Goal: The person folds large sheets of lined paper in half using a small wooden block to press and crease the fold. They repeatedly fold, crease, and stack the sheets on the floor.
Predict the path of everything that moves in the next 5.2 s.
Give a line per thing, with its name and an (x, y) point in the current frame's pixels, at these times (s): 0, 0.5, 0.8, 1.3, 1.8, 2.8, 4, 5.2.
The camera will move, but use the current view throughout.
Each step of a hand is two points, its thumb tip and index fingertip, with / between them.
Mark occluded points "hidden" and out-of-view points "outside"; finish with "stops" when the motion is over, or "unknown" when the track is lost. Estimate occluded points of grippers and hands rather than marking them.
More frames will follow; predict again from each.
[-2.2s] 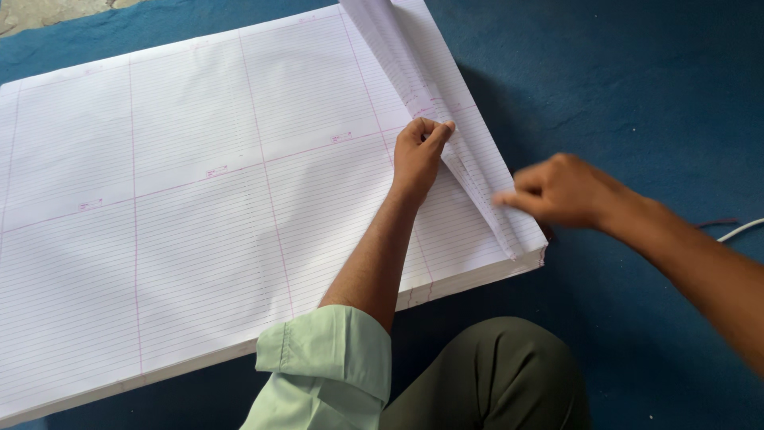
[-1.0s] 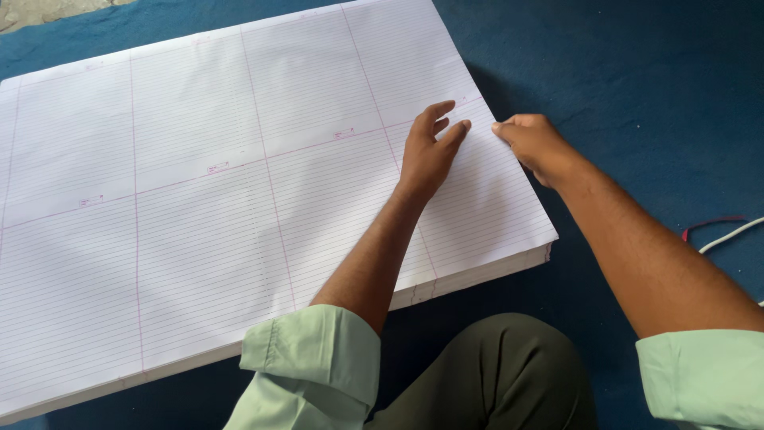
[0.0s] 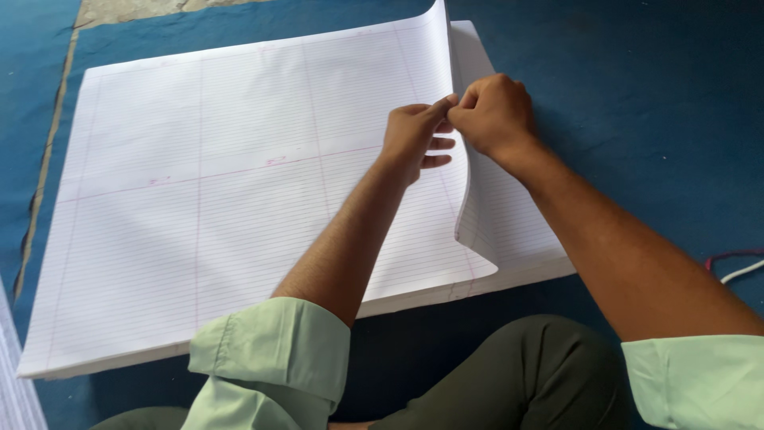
bunch of large lined paper sheets: (298, 165) (278, 175) (300, 178) (281, 172) (247, 179) (206, 192) (196, 189) (198, 188)
left hand: (453, 98)/(451, 119) (369, 130)/(364, 138) (320, 150)/(320, 157) (248, 189)/(242, 192) (189, 201)/(181, 204) (93, 216)/(84, 221) (82, 219)/(75, 224) (168, 190)/(184, 170)
right hand: (450, 109)/(461, 121) (360, 146)/(377, 154) (343, 160)/(356, 158) (350, 172)/(373, 128) (316, 178)/(341, 130) (273, 186)/(297, 134) (274, 159)/(301, 126) (280, 173)/(296, 134)

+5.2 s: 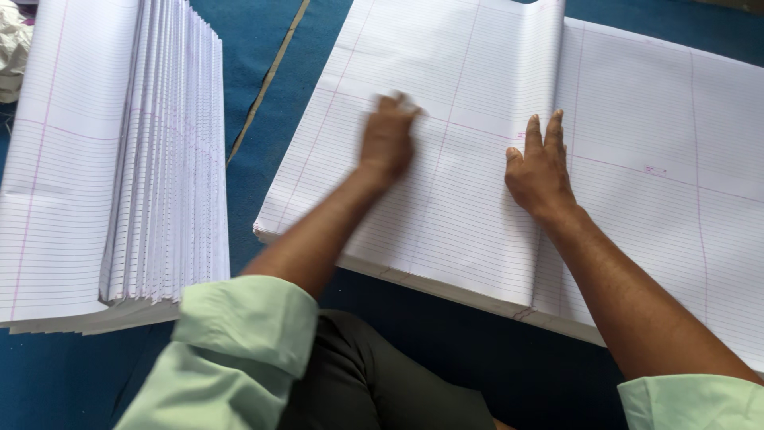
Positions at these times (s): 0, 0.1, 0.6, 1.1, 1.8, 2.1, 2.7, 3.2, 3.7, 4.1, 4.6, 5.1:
small brown wooden block: hidden hidden hidden hidden hidden hidden hidden hidden outside outside (668, 182) (540, 184)
left hand: (401, 120)/(421, 108) (459, 154)/(469, 135) (498, 195)/(490, 148) (494, 195)/(489, 139) (491, 192)/(488, 136) (488, 191)/(484, 135) (478, 190)/(476, 138) (480, 191)/(475, 136) (481, 191)/(476, 137) (478, 191)/(475, 136) (481, 193)/(480, 135) (487, 194)/(484, 134)
right hand: (508, 150)/(539, 118) (508, 149)/(539, 117) (493, 152)/(530, 125) (491, 151)/(523, 122) (600, 179)/(618, 155) (690, 203)/(705, 186) outside (762, 315)/outside outside outside (667, 192)/(670, 163) (545, 195)/(537, 166)

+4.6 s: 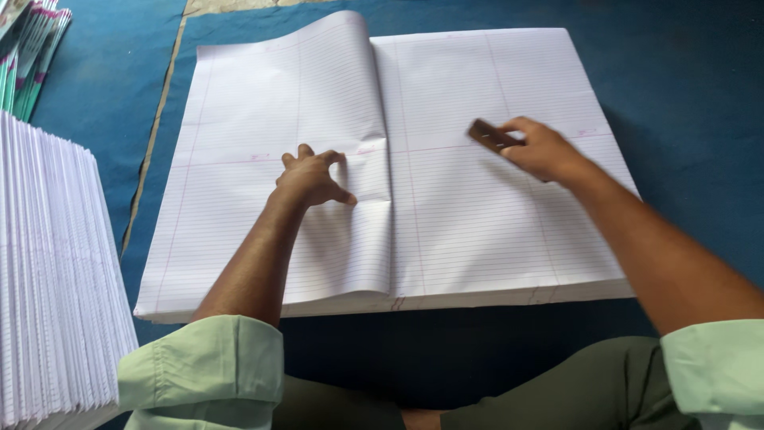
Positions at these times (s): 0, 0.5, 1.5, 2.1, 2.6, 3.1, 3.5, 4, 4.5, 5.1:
bunch of large lined paper sheets: (281, 165) (282, 165) (287, 163) (291, 169) (294, 171) (294, 172) (294, 171) (288, 167) stops
small brown wooden block: (501, 145) (391, 183) (387, 105) (382, 62) (386, 44) (388, 41) (380, 55) (379, 85) (383, 120) (389, 160)
right hand: (502, 153)/(499, 129) (399, 192)/(388, 168) (397, 114)/(389, 94) (394, 73)/(391, 53) (395, 52)/(397, 30) (394, 52)/(400, 31) (388, 66)/(386, 47) (389, 97)/(380, 77) (392, 131)/(381, 111) (401, 168)/(383, 148)

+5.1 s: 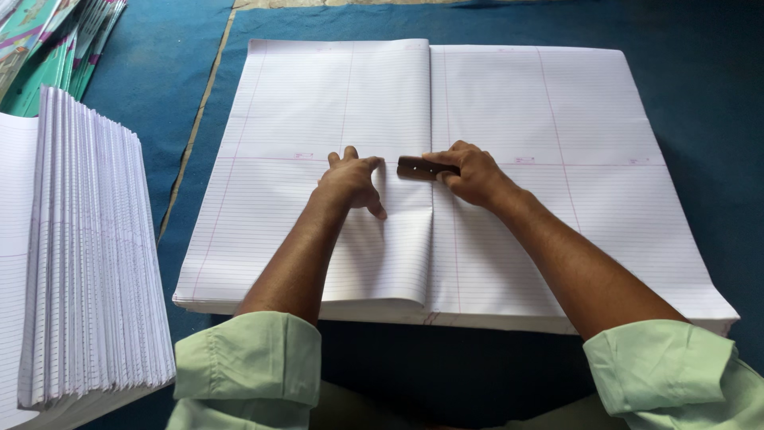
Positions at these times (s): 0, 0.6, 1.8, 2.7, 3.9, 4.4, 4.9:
bunch of large lined paper sheets: (325, 165) (325, 164) (324, 164) (325, 165) (326, 165) (353, 168) (400, 172)
small brown wooden block: (432, 171) (436, 222) (447, 270) (551, 182) (558, 189) stops
left hand: (384, 221)/(382, 162) (383, 219)/(382, 161) (382, 218)/(379, 163) (383, 219)/(379, 163) (388, 219)/(372, 171) (329, 177)/(312, 168) (292, 176)/(286, 178)
right hand: (441, 180)/(424, 158) (441, 228)/(419, 210) (459, 273)/(430, 260) (556, 185)/(560, 170) (420, 151)/(425, 165) (445, 147)/(449, 155) (501, 145)/(505, 154)

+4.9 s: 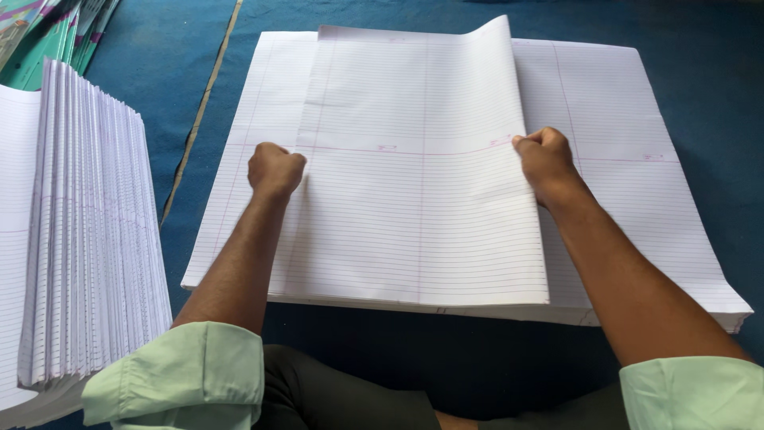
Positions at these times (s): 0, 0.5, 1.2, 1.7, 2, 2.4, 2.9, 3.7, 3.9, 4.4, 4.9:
bunch of large lined paper sheets: (412, 161) (422, 161) (390, 165) (384, 163) (378, 161) (374, 158) (372, 161) (370, 161) (370, 161) (369, 161) (372, 155)
left hand: (302, 162)/(294, 164) (314, 169)/(311, 163) (316, 168)/(316, 164) (318, 168)/(316, 163) (323, 170)/(317, 164) (335, 175)/(317, 166) (333, 174)/(318, 168) (324, 167)/(318, 168) (324, 163)/(315, 167) (327, 165)/(333, 166) (343, 175)/(345, 166)
right hand: (516, 136)/(519, 146) (502, 125)/(509, 130) (447, 167)/(441, 141) (414, 173)/(434, 135) (390, 171)/(408, 138) (373, 171)/(395, 139) (393, 164)/(408, 131) (379, 174)/(401, 136) (378, 174)/(400, 138) (377, 174)/(398, 137) (420, 150)/(431, 129)

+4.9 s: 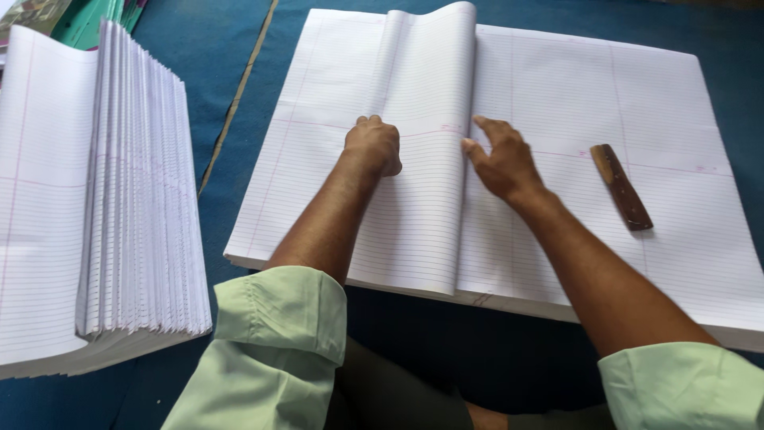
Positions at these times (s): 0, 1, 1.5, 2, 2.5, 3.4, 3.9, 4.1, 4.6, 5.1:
bunch of large lined paper sheets: (412, 143) (409, 148) (410, 149) (413, 145) (414, 144) (415, 148) (416, 153) stops
small brown wooden block: (621, 188) (619, 187) (555, 172) (461, 172) (459, 192) (474, 112) (476, 69) (478, 55) (483, 30) (486, 30)
left hand: (382, 160)/(384, 152) (396, 187)/(408, 128) (396, 188)/(410, 128) (396, 190)/(412, 132) (395, 193)/(410, 130) (397, 195)/(410, 131) (398, 198)/(411, 131) stops
right hand: (465, 142)/(477, 121) (603, 201)/(620, 189) (550, 186)/(553, 177) (474, 187)/(451, 153) (472, 208)/(451, 179) (486, 134)/(470, 104) (484, 90)/(474, 62) (485, 77)/(474, 47) (490, 53)/(491, 22) (493, 46)/(493, 23)

